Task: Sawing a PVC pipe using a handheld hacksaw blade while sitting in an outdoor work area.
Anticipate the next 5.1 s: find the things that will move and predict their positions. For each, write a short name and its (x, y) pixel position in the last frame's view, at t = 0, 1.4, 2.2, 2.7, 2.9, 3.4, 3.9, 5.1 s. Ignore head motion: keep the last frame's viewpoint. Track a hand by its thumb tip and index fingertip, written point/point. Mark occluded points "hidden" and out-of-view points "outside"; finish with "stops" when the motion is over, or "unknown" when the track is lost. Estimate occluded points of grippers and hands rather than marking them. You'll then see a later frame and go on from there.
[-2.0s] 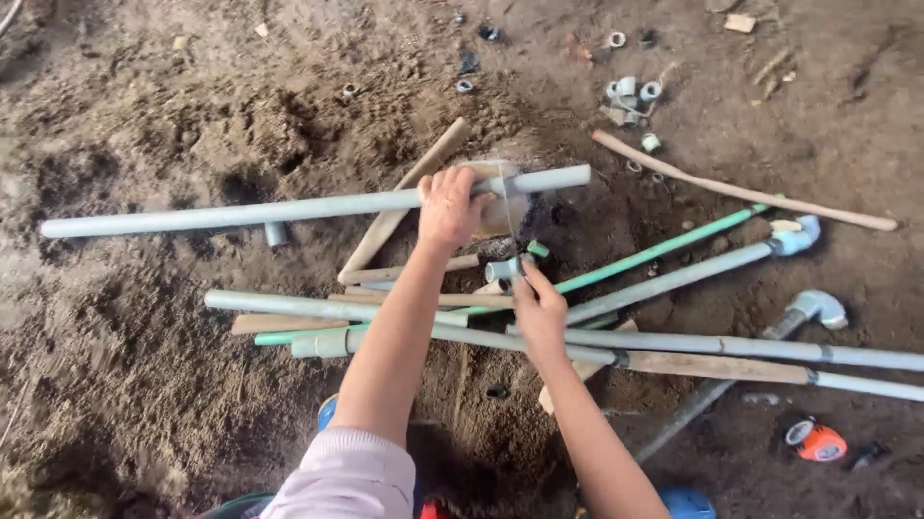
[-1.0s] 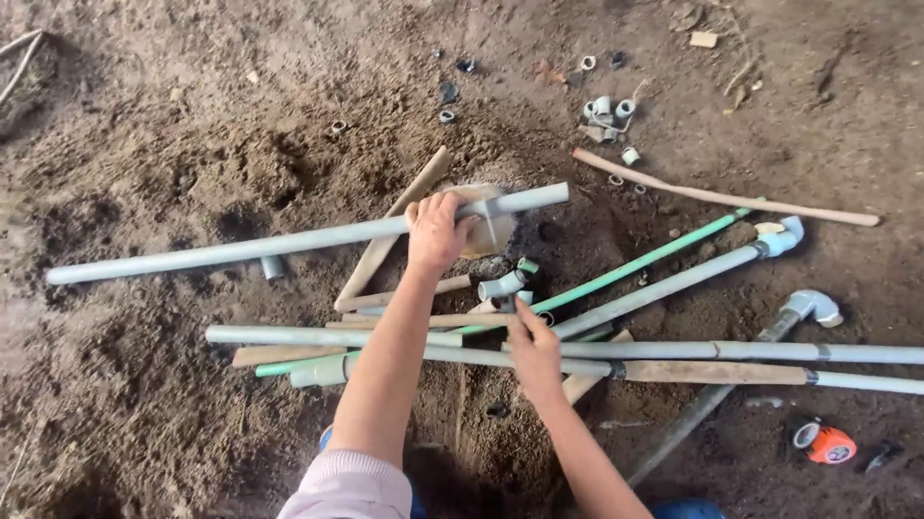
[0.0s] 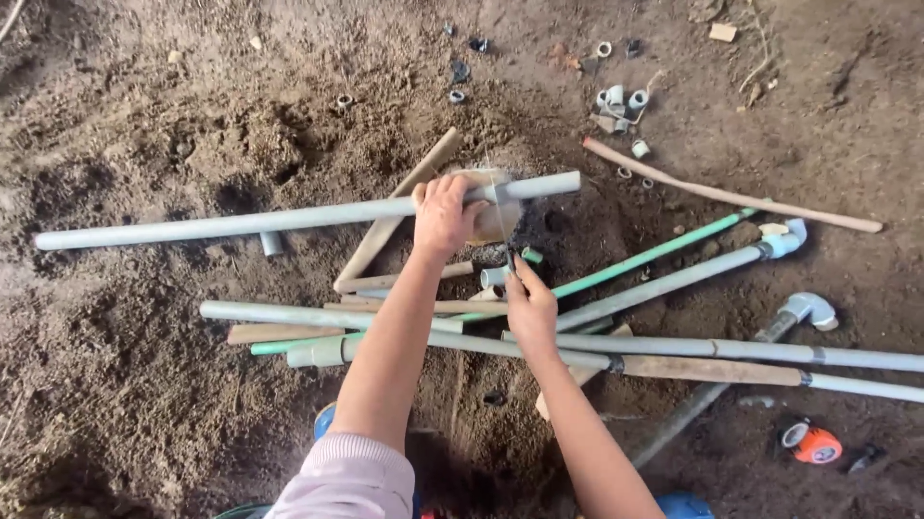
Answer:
thin hacksaw blade: (502, 219) (505, 232) (506, 237) (509, 245) (504, 218) (507, 248) (511, 243) (509, 239)
right hand: (513, 276)/(519, 259) (514, 291)/(520, 274) (514, 303)/(522, 278) (512, 306)/(518, 280) (513, 284)/(519, 260) (517, 312)/(524, 284) (512, 303)/(520, 278) (511, 303)/(518, 278)

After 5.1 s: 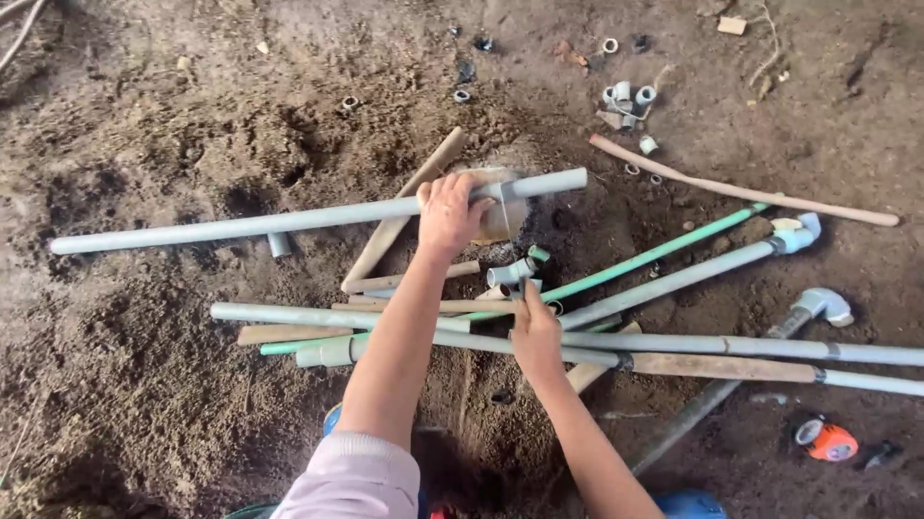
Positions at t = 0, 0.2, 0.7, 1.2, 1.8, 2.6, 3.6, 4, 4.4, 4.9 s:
thin hacksaw blade: (510, 239) (506, 219) (508, 245) (510, 247) (501, 213) (504, 208) (498, 178) (510, 251) (501, 199) (509, 249)
right hand: (512, 304)/(519, 279) (508, 291)/(515, 266) (517, 312)/(523, 287) (512, 308)/(520, 282) (514, 282)/(520, 255) (514, 273)/(521, 251) (509, 248)/(513, 225) (526, 331)/(527, 297) (514, 272)/(515, 247) (521, 324)/(525, 293)

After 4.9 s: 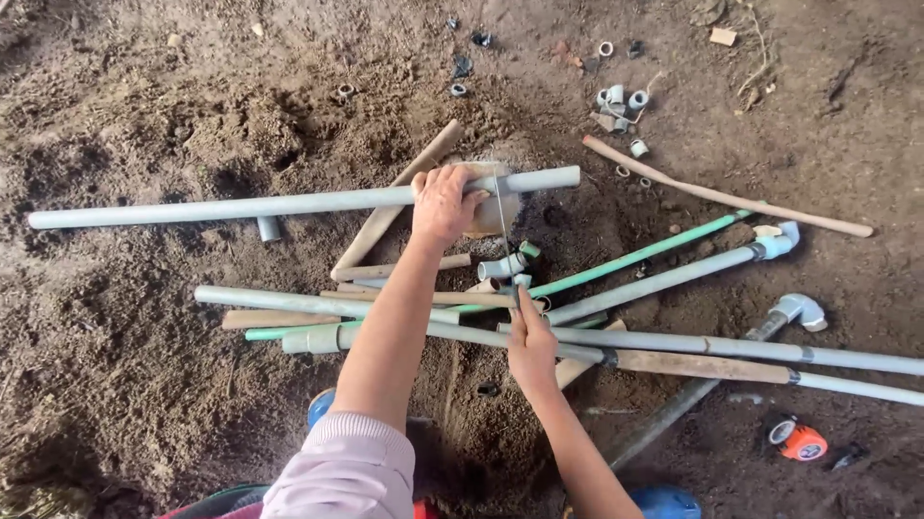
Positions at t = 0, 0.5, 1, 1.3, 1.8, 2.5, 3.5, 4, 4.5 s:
thin hacksaw blade: (505, 241) (502, 253) (492, 168) (498, 178) (504, 216) (507, 242) (508, 247) (492, 156) (506, 249)
right hand: (514, 315)/(518, 285) (508, 329)/(514, 301) (499, 238)/(505, 216) (500, 254)/(508, 230) (513, 297)/(518, 267) (512, 318)/(518, 290) (513, 318)/(520, 290) (493, 237)/(501, 214) (516, 325)/(520, 294)

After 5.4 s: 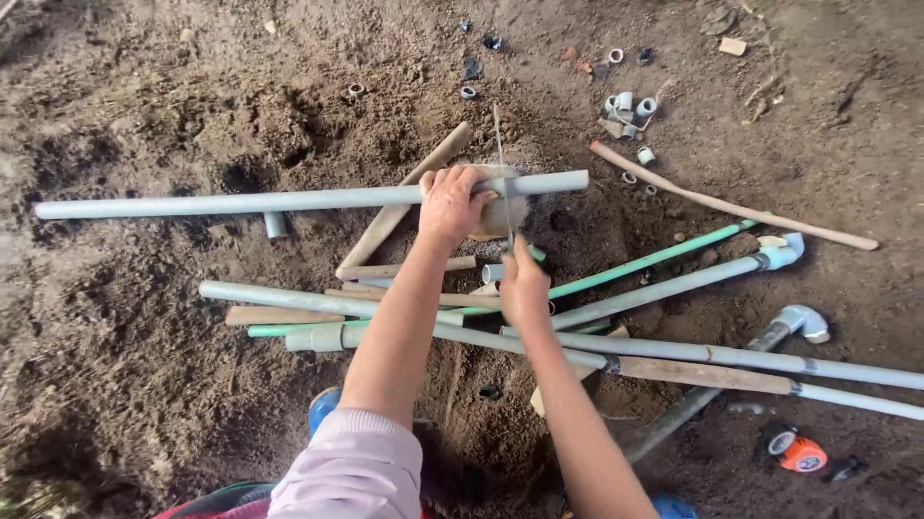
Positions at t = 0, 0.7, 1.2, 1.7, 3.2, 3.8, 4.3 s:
thin hacksaw blade: (505, 185) (507, 195) (503, 173) (511, 252) (510, 247) (494, 139) (512, 252)
right hand: (504, 261)/(512, 238) (522, 271)/(519, 248) (508, 244)/(511, 222) (521, 335)/(524, 303) (522, 323)/(525, 297) (504, 213)/(510, 194) (522, 334)/(526, 304)

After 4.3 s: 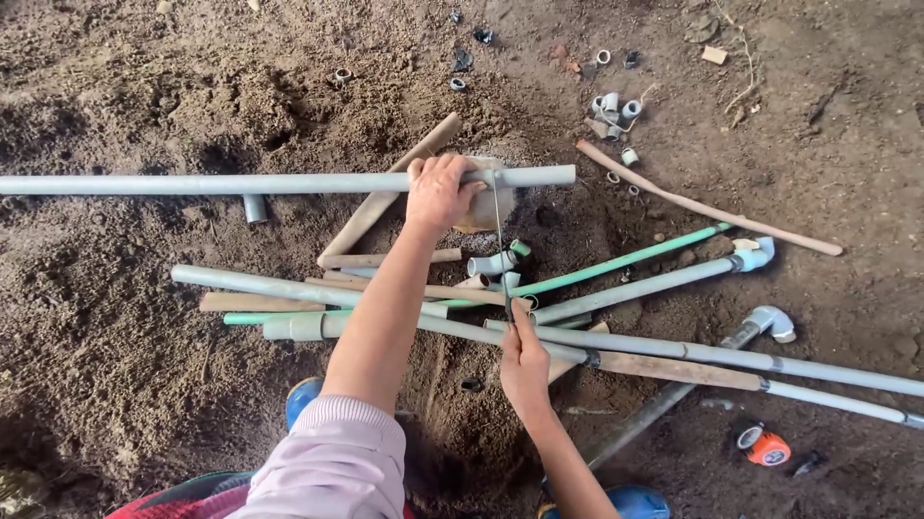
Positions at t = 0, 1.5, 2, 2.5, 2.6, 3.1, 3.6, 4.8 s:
thin hacksaw blade: (501, 245) (500, 213) (490, 139) (501, 255) (500, 255) (497, 193) (496, 175) (495, 180)
long straight grey PVC pipe: (283, 183) (284, 184) (302, 184) (282, 184) (282, 184) (298, 183) (290, 184) (286, 186)
right hand: (510, 326)/(514, 297) (508, 292)/(512, 268) (489, 216)/(498, 196) (507, 340)/(514, 313) (507, 341)/(512, 313) (510, 278)/(513, 257) (497, 257)/(503, 234) (498, 264)/(505, 241)

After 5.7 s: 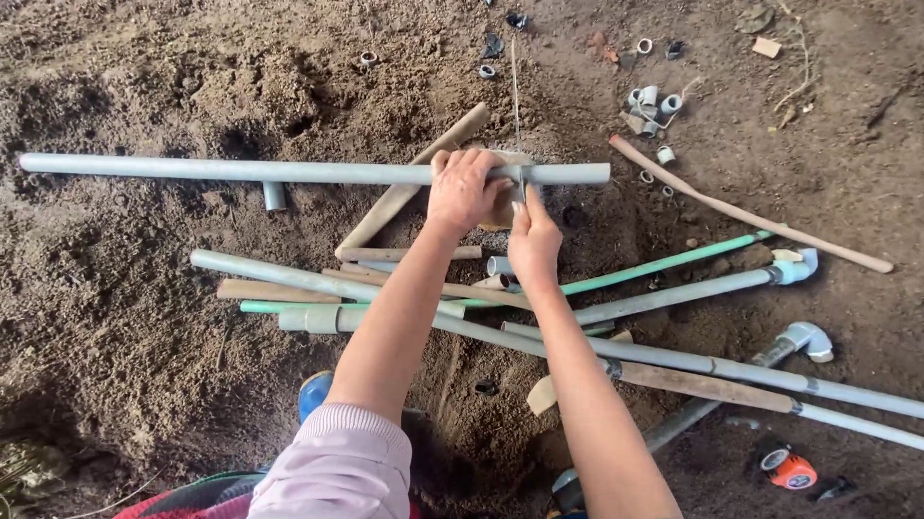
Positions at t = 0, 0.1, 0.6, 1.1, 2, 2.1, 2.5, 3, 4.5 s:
thin hacksaw blade: (518, 130) (518, 131) (524, 252) (525, 246) (524, 250) (525, 258) (519, 246) (518, 144) (531, 175)
right hand: (518, 204)/(525, 185) (518, 208)/(525, 185) (524, 339)/(534, 311) (522, 333)/(530, 305) (525, 334)/(533, 306) (528, 340)/(532, 318) (515, 325)/(522, 304) (517, 223)/(526, 210) (528, 256)/(535, 240)

